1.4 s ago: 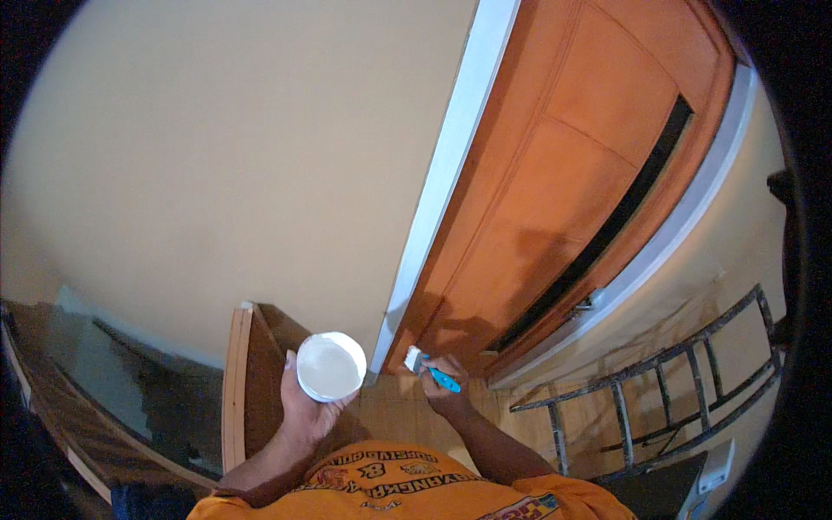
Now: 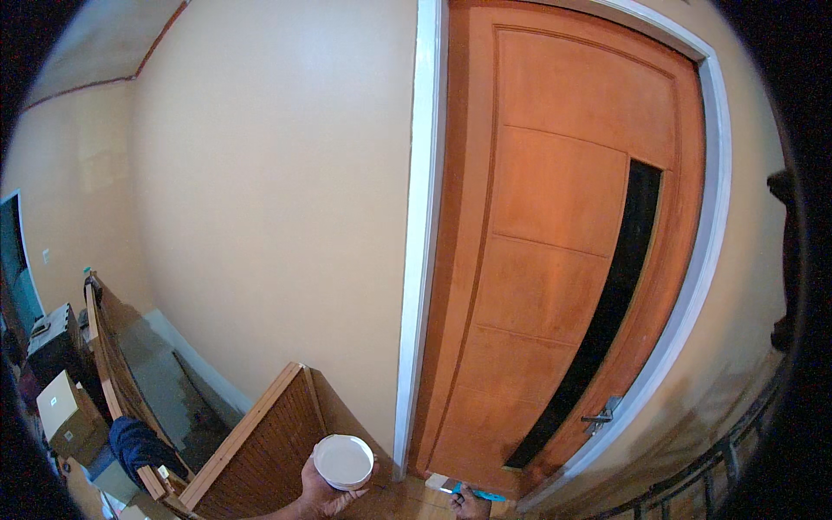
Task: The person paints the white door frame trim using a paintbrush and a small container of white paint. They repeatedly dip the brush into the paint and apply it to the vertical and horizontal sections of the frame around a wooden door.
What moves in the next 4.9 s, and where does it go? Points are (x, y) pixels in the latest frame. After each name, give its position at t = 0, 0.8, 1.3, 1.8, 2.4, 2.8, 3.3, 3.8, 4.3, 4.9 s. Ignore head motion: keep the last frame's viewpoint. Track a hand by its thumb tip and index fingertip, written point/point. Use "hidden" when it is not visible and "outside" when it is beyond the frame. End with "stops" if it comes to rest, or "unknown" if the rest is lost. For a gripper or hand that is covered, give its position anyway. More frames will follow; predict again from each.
small white paint container: (343, 463) (342, 455) (325, 428) (351, 450) (375, 468) (376, 465) (380, 469) (381, 476) (381, 453) (370, 436)
paintbrush with blue handle: (462, 489) (450, 482) (415, 430) (413, 424) (375, 465) (377, 465) (382, 471) (391, 471) (418, 442) (448, 358)
left hand: (312, 449)/(357, 448) (315, 444)/(347, 437) (300, 406)/(336, 406) (330, 432)/(360, 433) (350, 449)/(379, 447) (349, 448)/(378, 443) (357, 458)/(380, 455) (357, 465)/(381, 464) (355, 448)/(380, 443) (346, 432)/(369, 427)
right hand: (460, 485)/(464, 485) (458, 473)/(457, 476) (419, 428)/(415, 424) (425, 424)/(419, 417) (374, 469)/(372, 463) (378, 468)/(376, 461) (383, 473)/(377, 463) (381, 477)/(383, 471) (425, 441)/(421, 440) (439, 354)/(446, 349)

